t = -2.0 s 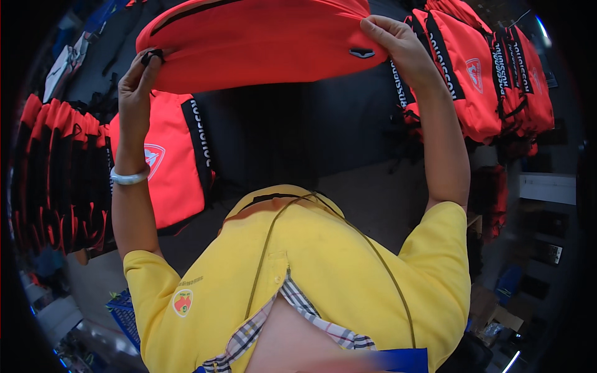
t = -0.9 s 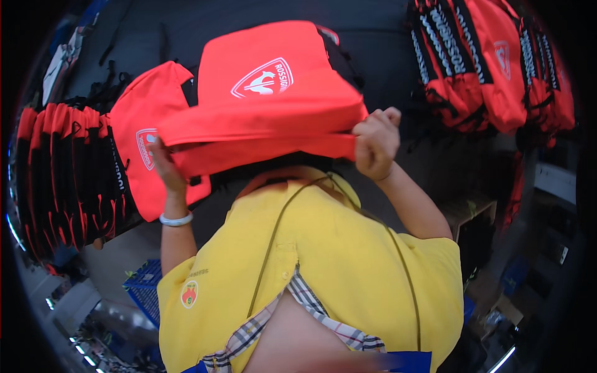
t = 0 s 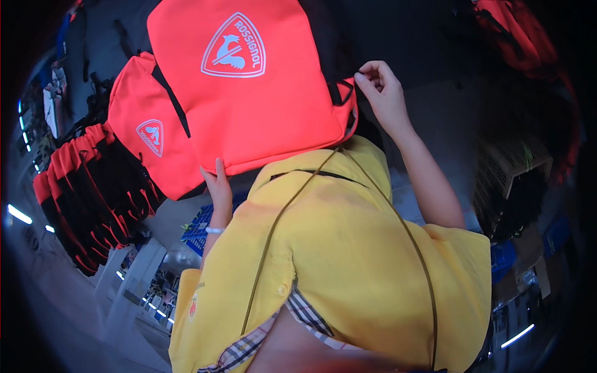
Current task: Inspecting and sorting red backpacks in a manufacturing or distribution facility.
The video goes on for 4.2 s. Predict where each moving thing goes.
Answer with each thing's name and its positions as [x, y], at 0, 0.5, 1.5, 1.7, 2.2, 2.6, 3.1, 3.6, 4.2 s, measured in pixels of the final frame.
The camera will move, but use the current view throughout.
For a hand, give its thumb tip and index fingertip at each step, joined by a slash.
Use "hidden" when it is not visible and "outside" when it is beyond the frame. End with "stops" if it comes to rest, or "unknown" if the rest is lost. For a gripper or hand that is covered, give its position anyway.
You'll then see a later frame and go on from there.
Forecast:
red Rossignol backpack: [252, 82] [254, 82] [146, 135] [135, 160] [189, 97] [189, 99] [174, 139] [167, 155] [167, 159]
left hand: [214, 160]/[202, 157] [273, 2]/[262, 13] [138, 205]/[129, 224] [95, 189]/[60, 163] [138, 123]/[127, 94] [116, 103]/[99, 85] [114, 129]/[120, 93] [121, 155]/[133, 150] [168, 185]/[171, 174]
right hand: [355, 73]/[359, 72] [309, 6]/outside [228, 189]/[208, 178] [226, 196]/[203, 193] [195, 2]/outside [179, 36]/[181, 30] [179, 104]/[166, 112] [256, 151]/[223, 151] [261, 140]/[244, 138]

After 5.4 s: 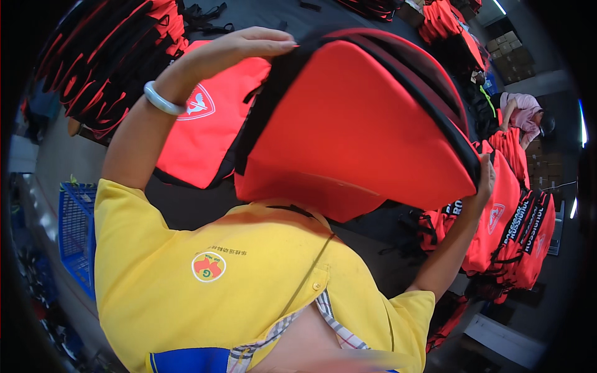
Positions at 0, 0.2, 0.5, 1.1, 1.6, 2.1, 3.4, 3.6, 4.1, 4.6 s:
red Rossignol backpack: [350, 126] [362, 131] [344, 134] [323, 156] [321, 175] [326, 178] [340, 180] [340, 180] [341, 175] [338, 169]
left hand: [291, 40]/[296, 48] [344, 59]/[345, 71] [320, 69]/[319, 62] [259, 154]/[263, 123] [258, 181]/[254, 139] [272, 155]/[277, 124] [275, 169]/[298, 135] [282, 173]/[301, 138] [290, 171]/[308, 139] [310, 152]/[303, 117]
right hand: [486, 154]/[474, 158] [477, 143]/[469, 141] [435, 114]/[433, 112] [320, 216]/[313, 199] [323, 234]/[315, 223] [325, 236]/[317, 227] [288, 195]/[299, 194] [288, 193]/[302, 183] [316, 185]/[319, 188] [295, 186]/[311, 168]

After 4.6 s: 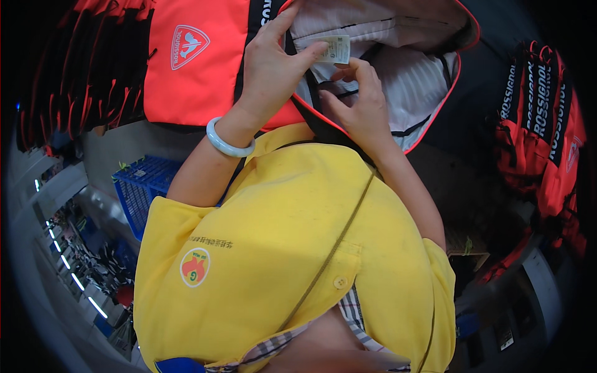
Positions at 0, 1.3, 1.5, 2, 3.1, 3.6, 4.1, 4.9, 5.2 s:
red Rossignol backpack: [382, 61] [406, 43] [423, 39] [397, 58] [391, 74] [370, 85] [361, 103] [346, 103] [339, 99]
black thread snips: hidden hidden hidden hidden hidden [483, 187] [386, 68] [379, 58] [363, 44]

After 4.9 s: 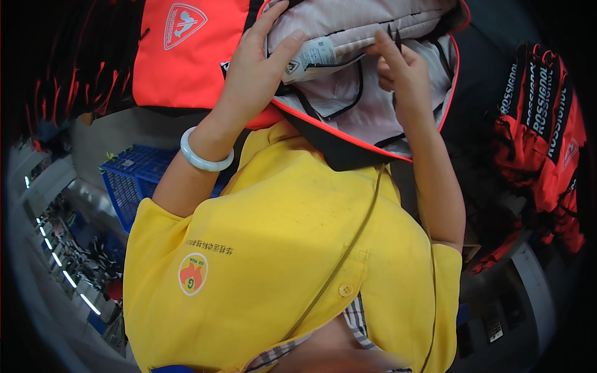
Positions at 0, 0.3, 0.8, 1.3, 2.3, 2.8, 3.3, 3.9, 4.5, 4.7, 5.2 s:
red Rossignol backpack: [359, 84] [351, 79] [344, 69] [346, 71] [347, 73] [344, 72] [343, 72] [342, 69] [342, 66] [342, 66] [341, 60]
black thread snips: [395, 41] [377, 26] [371, 20] [376, 24] [375, 28] [370, 29] hidden hidden hidden [375, 17] [361, 13]
left hand: [300, 33]/[290, 2] [292, 24]/outside outside [332, 4]/outside [332, 4]/outside [330, 2]/outside [326, 1]/outside stops
right hand: [376, 35]/[375, 51] [348, 21]/[342, 38] [349, 11]/[343, 25] [357, 12]/[352, 25] [356, 16]/[371, 18] [352, 14]/[367, 19] [347, 11]/[365, 15] [345, 8]/[363, 11] [346, 6]/[364, 10] [353, 3]/[371, 11] [344, 6]/[365, 11]

